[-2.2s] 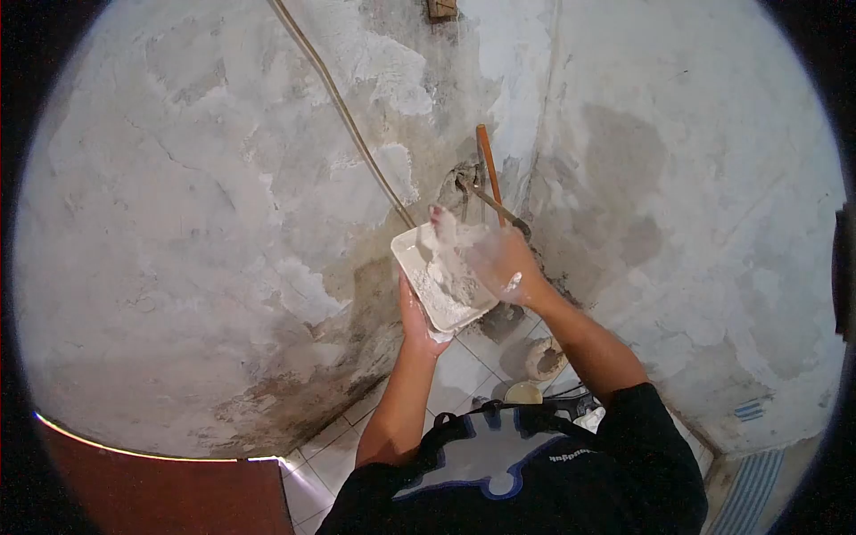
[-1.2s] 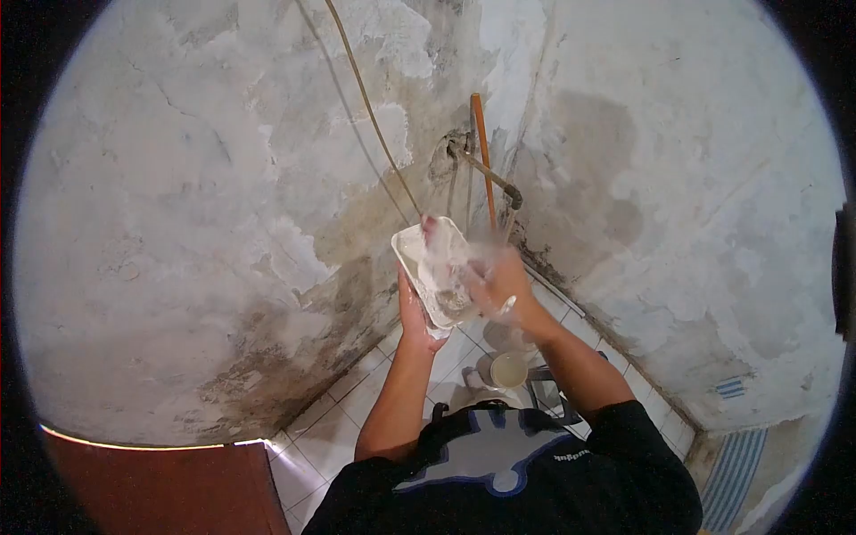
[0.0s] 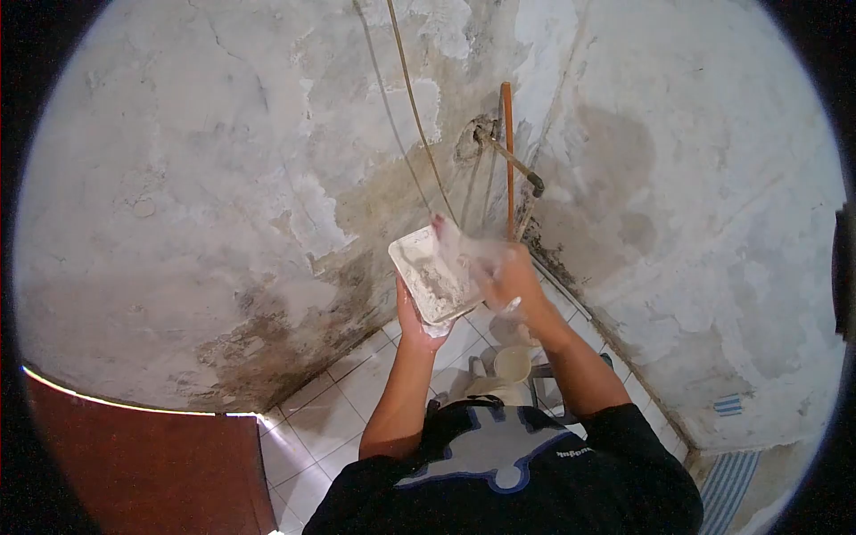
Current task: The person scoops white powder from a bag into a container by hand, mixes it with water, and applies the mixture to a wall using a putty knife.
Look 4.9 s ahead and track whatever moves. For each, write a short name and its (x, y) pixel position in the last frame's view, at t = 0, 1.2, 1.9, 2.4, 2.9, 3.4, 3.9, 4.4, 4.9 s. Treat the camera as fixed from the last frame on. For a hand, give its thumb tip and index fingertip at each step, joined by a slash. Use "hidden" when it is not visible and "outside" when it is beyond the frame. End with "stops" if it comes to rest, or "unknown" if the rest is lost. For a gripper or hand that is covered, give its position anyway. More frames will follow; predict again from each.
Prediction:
white rectangular plastic container: (435, 276) (415, 253) (410, 266) (436, 275) (440, 260) (441, 274) (448, 280) (419, 275) (443, 284)
red putty knife coated in white plaster: (464, 255) (498, 206) (485, 221) (481, 223) (497, 233) (466, 245) (476, 252) (462, 289) (441, 256)
left hand: (401, 270)/(431, 251) (376, 252)/(409, 228) (370, 269)/(401, 244) (399, 260)/(429, 246) (399, 251)/(432, 232) (410, 264)/(439, 240) (409, 269)/(438, 248) (390, 270)/(416, 245) (411, 275)/(442, 254)
right hand: (468, 267)/(472, 260) (508, 219)/(508, 220) (493, 234)/(492, 238) (492, 235)/(490, 242) (503, 244)/(515, 246) (466, 258)/(481, 259) (479, 266)/(488, 260) (477, 310)/(480, 301) (449, 272)/(458, 270)

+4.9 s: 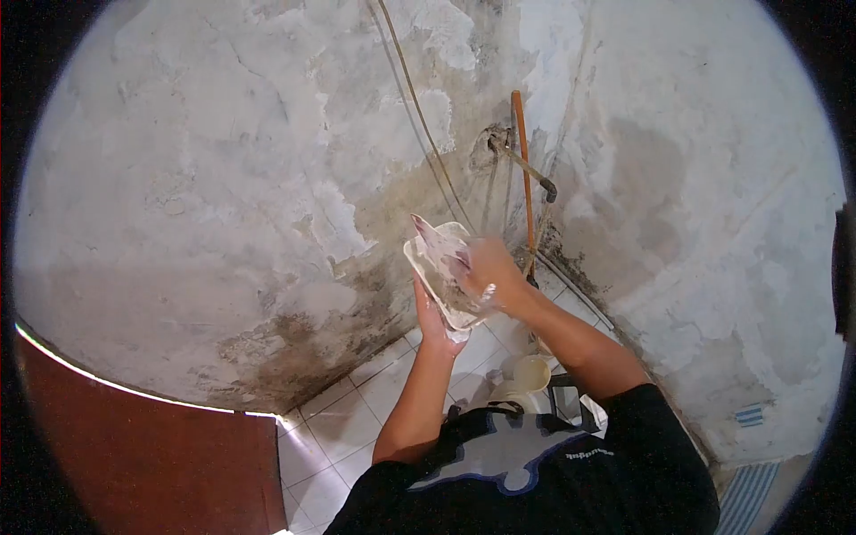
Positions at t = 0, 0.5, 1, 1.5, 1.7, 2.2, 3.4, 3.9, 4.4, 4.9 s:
white rectangular plastic container: (448, 280) (445, 268) (428, 265) (433, 271) (419, 267) (428, 265) (440, 265) (449, 272) (441, 272) (432, 270)
red putty knife coated in white plaster: (444, 251) (446, 241) (430, 255) (447, 231) (447, 257) (463, 251) (448, 252) (449, 223) (439, 272) (456, 249)
left hand: (417, 269)/(447, 251) (416, 258)/(446, 240) (402, 260)/(429, 240) (396, 265)/(425, 244) (388, 262)/(413, 240) (394, 261)/(421, 238) (407, 260)/(435, 239) (410, 257)/(441, 239) (402, 264)/(434, 249) unknown
right hand: (451, 266)/(461, 265) (456, 254)/(468, 254) (444, 268)/(453, 267) (453, 246)/(466, 244) (458, 271)/(470, 270) (473, 263)/(486, 262) (469, 261)/(468, 248) (463, 234)/(461, 226) (456, 276)/(445, 266) (465, 260)/(476, 256)

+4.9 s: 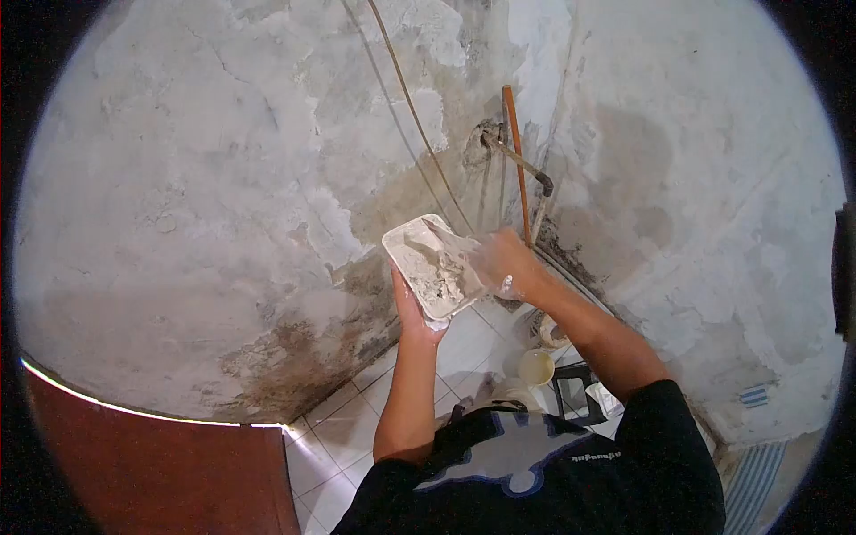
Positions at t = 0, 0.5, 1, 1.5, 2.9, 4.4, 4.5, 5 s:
white rectangular plastic container: (434, 272) (425, 271) (430, 269) (429, 266) (450, 273) (457, 273) (457, 274) (449, 273)
red putty knife coated in white plaster: (457, 250) (469, 268) (465, 251) (440, 278) (458, 282) (472, 253) (464, 231) (462, 266)
right hand: (467, 260)/(477, 256) (471, 273)/(475, 274) (463, 256)/(463, 261) (466, 286)/(453, 272) (477, 281)/(468, 277) (493, 264)/(481, 254) (485, 238)/(473, 228) (484, 271)/(478, 262)

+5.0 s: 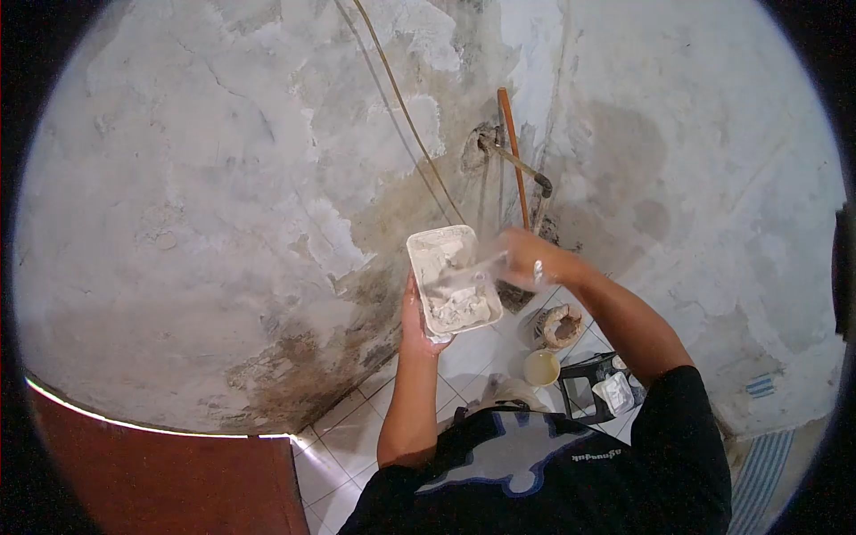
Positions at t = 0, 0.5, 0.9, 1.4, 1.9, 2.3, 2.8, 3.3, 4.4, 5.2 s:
white rectangular plastic container: (453, 280) (446, 276) (424, 265) (424, 273) (426, 265) (428, 267) (431, 274) (420, 268) (417, 273) (396, 275)
red putty knife coated in white plaster: (467, 273) (453, 280) (460, 266) (467, 312) (469, 247) (484, 231) (489, 190) (456, 253) (472, 287) (460, 288)
left hand: (417, 270)/(446, 255) (410, 268)/(438, 253) (387, 259)/(413, 239) (384, 268)/(409, 250) (390, 262)/(422, 237) (384, 266)/(414, 237) (384, 272)/(415, 244) (376, 269)/(402, 240) (382, 289)/(399, 261) (364, 301)/(375, 263)
right hand: (489, 277)/(482, 268) (470, 287)/(462, 273) (480, 282)/(460, 263) (499, 320)/(470, 301) (478, 250)/(475, 242) (491, 236)/(488, 234) (502, 198)/(501, 198) (474, 264)/(485, 254) (462, 297)/(461, 301) (451, 300)/(449, 307)

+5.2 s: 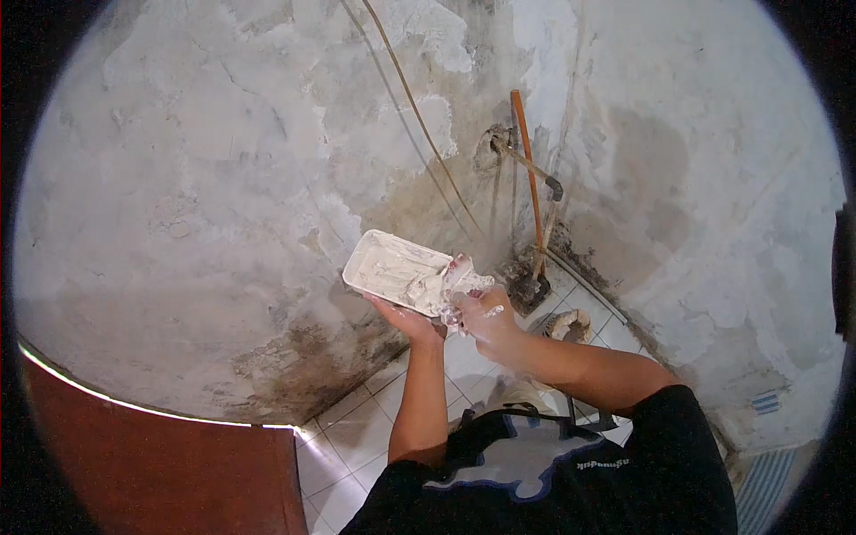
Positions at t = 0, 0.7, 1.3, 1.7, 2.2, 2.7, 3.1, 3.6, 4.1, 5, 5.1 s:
white rectangular plastic container: (400, 272) (387, 268) (390, 261) (393, 259) (406, 268) (407, 272) (420, 268) (413, 273) (409, 273) (422, 267) (419, 268)
red putty knife coated in white plaster: (461, 286) (444, 281) (437, 284) (435, 277) (433, 277) (433, 267) (454, 268) (447, 294) (471, 291) (445, 219) (444, 226)
left hand: (366, 295)/(380, 259) (353, 294)/(366, 257) (355, 282)/(370, 249) (364, 279)/(389, 245) (389, 290)/(414, 262) (371, 282)/(398, 251) (381, 274)/(406, 250) (376, 275)/(399, 254) (374, 272)/(398, 250) (377, 270)/(406, 243) (374, 271)/(402, 243)
right hand: (452, 298)/(450, 305) (442, 290)/(442, 293) (445, 297)/(437, 296) (437, 295)/(432, 293) (429, 292)/(422, 283) (444, 274)/(434, 272) (468, 276)/(463, 261) (482, 297)/(468, 293) (511, 294)/(492, 285) (449, 223)/(475, 229) (448, 236)/(471, 231)

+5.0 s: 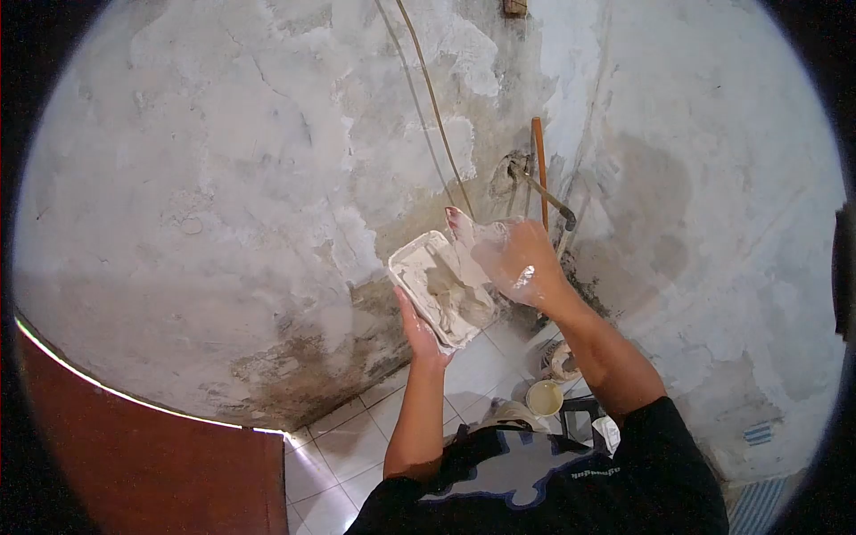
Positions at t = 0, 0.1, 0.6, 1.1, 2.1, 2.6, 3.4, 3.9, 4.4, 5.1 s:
red putty knife coated in white plaster: (472, 245) (468, 251) (458, 275) (458, 277) (487, 281) (484, 299) (474, 288) (470, 278) (456, 323) (477, 275)
left hand: (396, 289)/(426, 264) (393, 290)/(422, 263) (411, 286)/(440, 263) (409, 281)/(439, 256) (412, 278)/(448, 260) (415, 283)/(443, 265) (414, 291)/(446, 272) (422, 291)/(447, 271) (428, 292)/(451, 275) (407, 283)/(437, 264)
right hand: (477, 250)/(500, 257) (472, 261)/(494, 258) (472, 263)/(479, 260) (470, 287)/(469, 275) (494, 286)/(510, 291) (492, 306)/(495, 315) (476, 283)/(474, 287) (484, 285)/(484, 275) (475, 319)/(477, 312) (476, 276)/(493, 275)

